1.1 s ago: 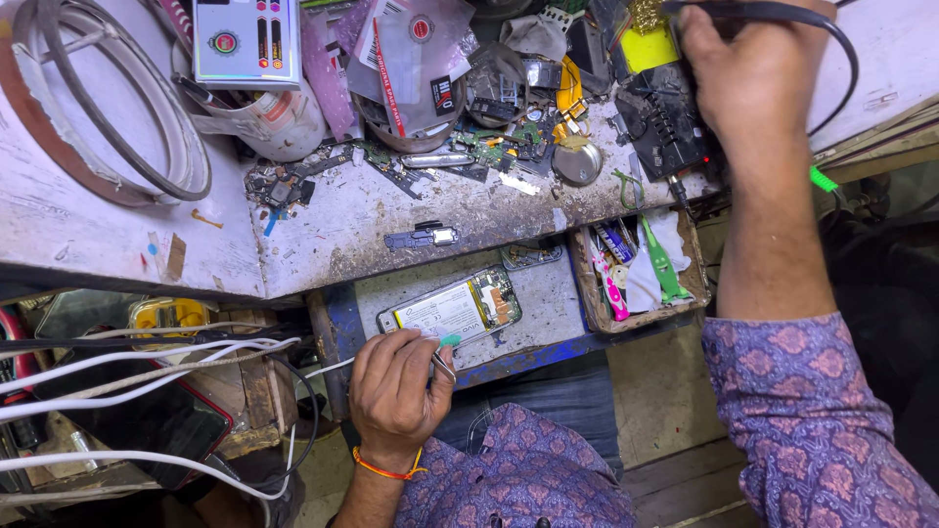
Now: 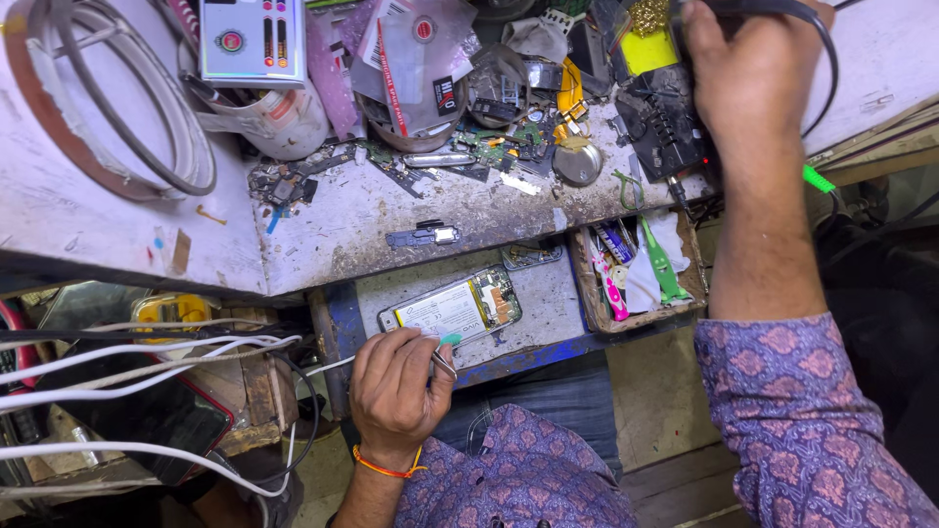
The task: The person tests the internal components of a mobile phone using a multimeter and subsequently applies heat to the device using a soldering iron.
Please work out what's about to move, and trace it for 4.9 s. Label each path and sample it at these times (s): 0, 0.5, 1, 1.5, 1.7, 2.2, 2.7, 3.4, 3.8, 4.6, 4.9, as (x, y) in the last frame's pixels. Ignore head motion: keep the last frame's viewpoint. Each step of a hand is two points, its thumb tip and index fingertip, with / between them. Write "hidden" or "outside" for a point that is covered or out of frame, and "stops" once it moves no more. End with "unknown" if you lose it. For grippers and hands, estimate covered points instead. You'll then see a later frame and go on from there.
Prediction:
black soldering iron: (719, 6) (741, 14) (726, 11) (711, 36) (695, 43) (698, 44) (709, 37) (703, 44) (707, 43) (719, 41) (699, 35)
right hand: (704, 13)/(719, 12) (727, 28)/(738, 12) (698, 24)/(704, 11) (690, 38)/(690, 39) (673, 42)/(673, 39) (675, 39)/(672, 37) (688, 40)/(686, 36) (681, 43)/(680, 40) (686, 45)/(690, 50) (696, 40)/(699, 39) (667, 47)/(672, 14)

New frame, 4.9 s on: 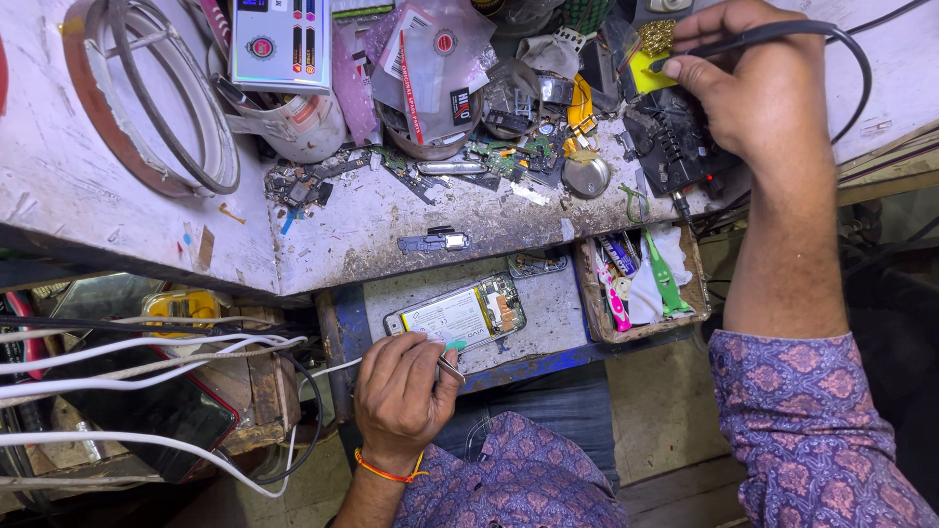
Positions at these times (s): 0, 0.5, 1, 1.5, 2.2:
black soldering iron: (710, 50) (706, 26) (719, 10) stops
right hand: (678, 61)/(684, 29) (673, 46)/(685, 36) (686, 31)/(698, 22) (695, 12)/(710, 13) (700, 11)/(711, 13)

